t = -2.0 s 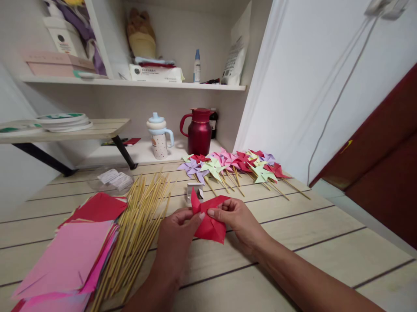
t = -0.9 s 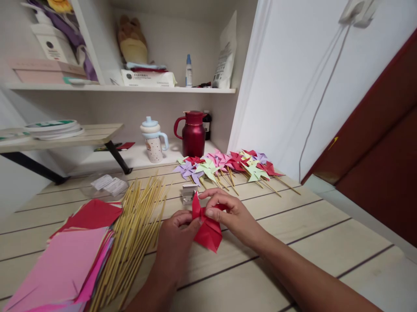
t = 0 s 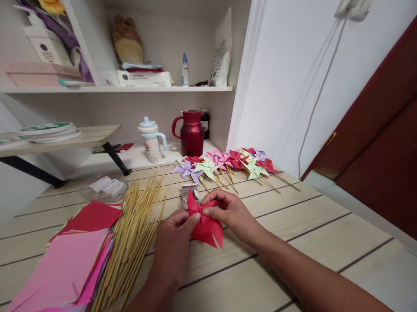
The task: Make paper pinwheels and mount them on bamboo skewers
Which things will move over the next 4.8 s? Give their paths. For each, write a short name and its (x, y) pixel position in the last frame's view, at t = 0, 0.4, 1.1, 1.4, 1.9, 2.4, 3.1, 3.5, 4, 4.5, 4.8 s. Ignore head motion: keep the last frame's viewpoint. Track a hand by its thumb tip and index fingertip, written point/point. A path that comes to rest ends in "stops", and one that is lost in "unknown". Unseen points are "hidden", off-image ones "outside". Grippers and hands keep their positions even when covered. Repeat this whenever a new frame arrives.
red paper pinwheel: (204, 219) (204, 218) (181, 205) (180, 205) (181, 205) (189, 206) (192, 205) (179, 204) (190, 206) stops
left hand: (201, 213)/(204, 216) (201, 213)/(204, 212) (181, 202)/(181, 202) (181, 202)/(185, 204) (181, 203)/(185, 201) (192, 207)/(192, 214) (193, 207)/(193, 207) (180, 200)/(182, 199) (191, 207)/(194, 205) (194, 207)/(196, 208) (194, 208)/(196, 204)
right hand: (202, 211)/(204, 206) (203, 211)/(204, 207) (208, 204)/(205, 202) (199, 216)/(194, 217) (199, 215)/(193, 216) (198, 214)/(200, 217) (201, 211)/(203, 214) (200, 210)/(197, 210) (196, 214)/(199, 217) (199, 211)/(202, 216) (198, 211)/(204, 216)

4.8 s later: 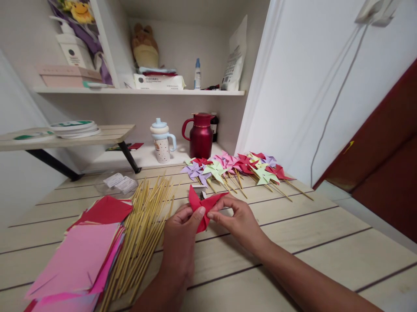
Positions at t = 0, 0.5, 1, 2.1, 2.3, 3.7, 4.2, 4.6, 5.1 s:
right hand: (208, 212)/(214, 217) (207, 217)/(205, 198) (204, 218)/(207, 218) (212, 206)/(216, 212) (212, 207)/(213, 209) (207, 221)/(211, 195) (208, 217)/(209, 222) (207, 215)/(209, 224) (206, 218)/(209, 216)

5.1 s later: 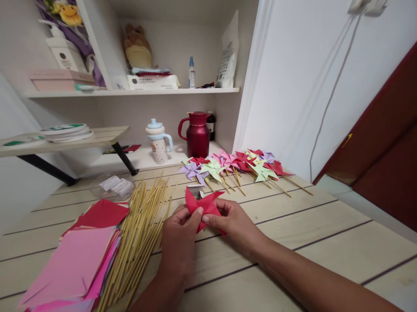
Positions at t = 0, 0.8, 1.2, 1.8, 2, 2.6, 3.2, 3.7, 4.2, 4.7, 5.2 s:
red paper pinwheel: (203, 206) (203, 208) (206, 205) (205, 207) (204, 206) (187, 201) (179, 196) stops
left hand: (204, 209)/(206, 208) (205, 209)/(207, 209) (206, 206)/(207, 207) (205, 210)/(203, 208) (206, 210)/(206, 208) (188, 202)/(189, 203) (180, 199)/(180, 198) (178, 201)/(179, 203) stops
right hand: (201, 218)/(205, 216) (206, 214)/(207, 216) (208, 210)/(213, 215) (207, 212)/(209, 215) (206, 211)/(210, 215) (216, 193)/(214, 194) (206, 220)/(211, 227) (205, 232)/(204, 231) stops

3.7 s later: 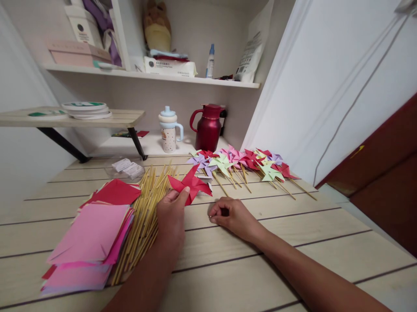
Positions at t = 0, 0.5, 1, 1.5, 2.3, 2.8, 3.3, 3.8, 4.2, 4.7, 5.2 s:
red paper pinwheel: (190, 185) (190, 185) (190, 186) (191, 186) (204, 190) (209, 191) (212, 193) (214, 194) (214, 195) (215, 196) (219, 197)
small brass thumbtack: (210, 218) (211, 219) (210, 220) (211, 220) (220, 204) (223, 201) (219, 207) (218, 203) (218, 202) stops
left hand: (192, 188)/(190, 190) (193, 188)/(190, 191) (192, 189)/(190, 191) (193, 188)/(191, 191) (204, 192)/(203, 190) (210, 193)/(208, 189) (213, 195)/(212, 192) (215, 197)/(215, 193) (216, 197)/(216, 194) (216, 198)/(216, 197) (216, 198)/(214, 199)
right hand: (212, 219)/(211, 219) (214, 219)/(212, 220) (212, 220)/(210, 221) (213, 220)/(213, 221) (220, 202)/(221, 205) (223, 199)/(224, 200) (219, 206)/(221, 210) (220, 203)/(221, 205) (221, 201)/(222, 204) (221, 201)/(223, 203) (222, 200)/(232, 191)

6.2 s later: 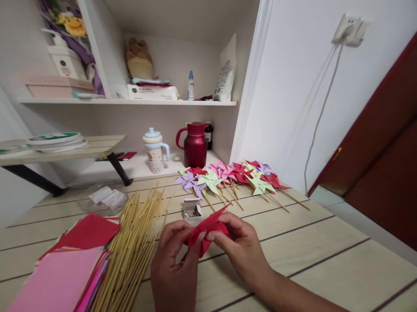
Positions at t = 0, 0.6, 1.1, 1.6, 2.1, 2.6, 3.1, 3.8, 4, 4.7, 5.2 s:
red paper pinwheel: (208, 231) (203, 233) (214, 246) (215, 244) (211, 236) (212, 231) (212, 234) (221, 246) (222, 252) (215, 226) (210, 231)
left hand: (199, 234)/(199, 235) (199, 233)/(196, 231) (196, 246)/(204, 238) (196, 245)/(206, 242) (200, 234)/(203, 235) (206, 231)/(207, 231) (205, 232)/(205, 230) (198, 249)/(209, 244) (201, 251)/(212, 244) (191, 219)/(198, 213) (215, 235)/(208, 222)
right hand: (207, 234)/(209, 230) (208, 233)/(209, 233) (216, 240)/(213, 242) (217, 238)/(214, 240) (213, 232)/(212, 235) (213, 229)/(213, 230) (214, 231)/(214, 231) (218, 242)/(216, 237) (224, 242)/(217, 247) (220, 220)/(219, 222) (212, 226)/(213, 229)

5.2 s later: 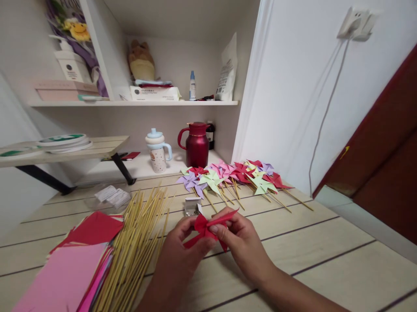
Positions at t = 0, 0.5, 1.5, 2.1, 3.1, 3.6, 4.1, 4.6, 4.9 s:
red paper pinwheel: (209, 230) (209, 230) (225, 253) (222, 251) (225, 255) (222, 255) (220, 259) (222, 259) (219, 234)
left hand: (214, 233)/(208, 221) (206, 228)/(204, 224) (200, 252)/(211, 248) (200, 254)/(211, 250) (197, 249)/(213, 249) (203, 244)/(212, 244) (195, 247)/(213, 246) (194, 247)/(212, 246) (201, 233)/(206, 233)
right hand: (211, 225)/(212, 227) (209, 226)/(210, 228) (228, 243)/(220, 245) (224, 248)/(221, 239) (220, 245)/(220, 249) (227, 249)/(221, 250) (228, 258)/(217, 250) (224, 250)/(220, 252) (211, 235)/(215, 225)

